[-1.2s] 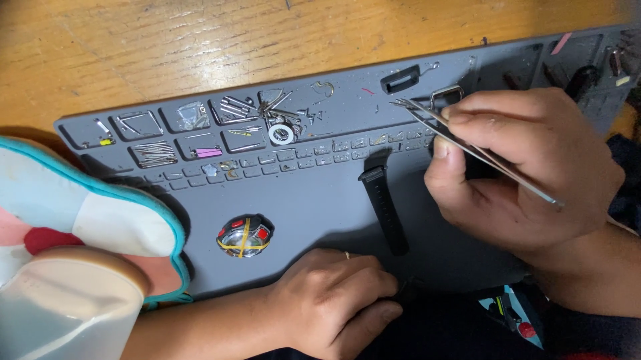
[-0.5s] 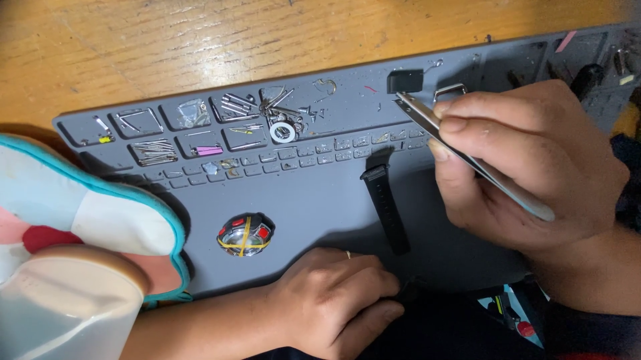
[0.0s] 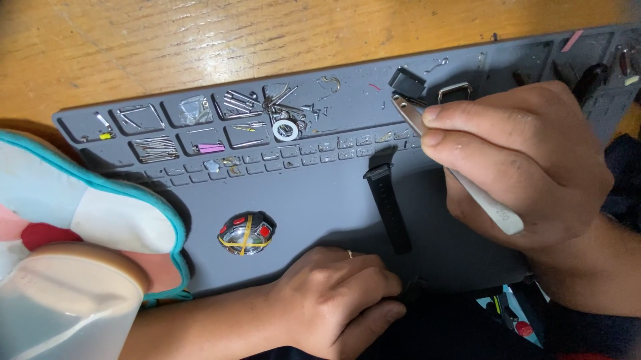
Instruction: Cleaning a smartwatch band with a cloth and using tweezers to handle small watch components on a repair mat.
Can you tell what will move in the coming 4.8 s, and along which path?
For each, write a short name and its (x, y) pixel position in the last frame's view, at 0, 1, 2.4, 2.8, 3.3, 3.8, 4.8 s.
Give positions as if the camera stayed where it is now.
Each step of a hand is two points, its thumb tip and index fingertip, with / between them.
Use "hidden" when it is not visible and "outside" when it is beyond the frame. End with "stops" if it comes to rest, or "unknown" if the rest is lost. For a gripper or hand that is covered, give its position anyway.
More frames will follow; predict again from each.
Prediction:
metal tweezers: (459, 168) (514, 166) (509, 166) (498, 159) (499, 154) (515, 150) (502, 163)
right hand: (441, 141)/(430, 145) (470, 152)/(480, 135) (466, 147)/(471, 133) (461, 146)/(464, 130) (460, 145)/(467, 128) (463, 139)/(469, 124) (457, 153)/(458, 129)

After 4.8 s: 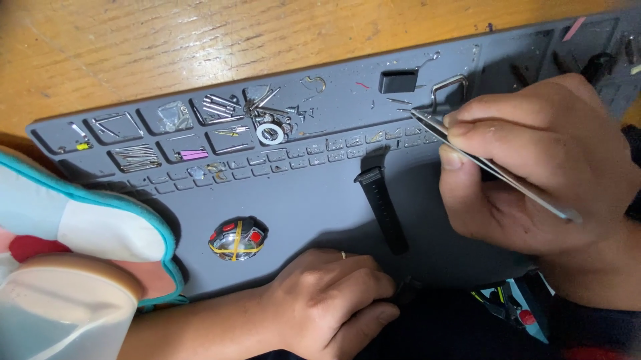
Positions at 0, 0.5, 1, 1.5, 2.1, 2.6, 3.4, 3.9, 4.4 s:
metal tweezers: (495, 167) (509, 143) (507, 148) (490, 152) (489, 150) (495, 147) (495, 144) (578, 160) (512, 301)
short black watch strap: (405, 291) (404, 291) (403, 291) (404, 291) (404, 290) (405, 289) (395, 279) (373, 291) (360, 316)
small metal spring bar: (407, 111) (409, 109) (409, 109) (409, 109) (400, 99) (400, 97) (403, 96) (483, 150) (412, 292)
left hand: (396, 307)/(389, 295) (397, 307)/(390, 295) (395, 305)/(389, 295) (395, 305)/(389, 295) (394, 305)/(389, 296) (396, 305)/(390, 294) (388, 295)/(385, 283) (360, 305)/(376, 300) (351, 329)/(376, 305)
right hand: (447, 157)/(448, 131) (459, 126)/(465, 108) (455, 132)/(462, 111) (441, 140)/(450, 115) (441, 132)/(445, 113) (444, 132)/(450, 121) (448, 132)/(447, 109) (550, 190)/(558, 169) (487, 306)/(470, 293)

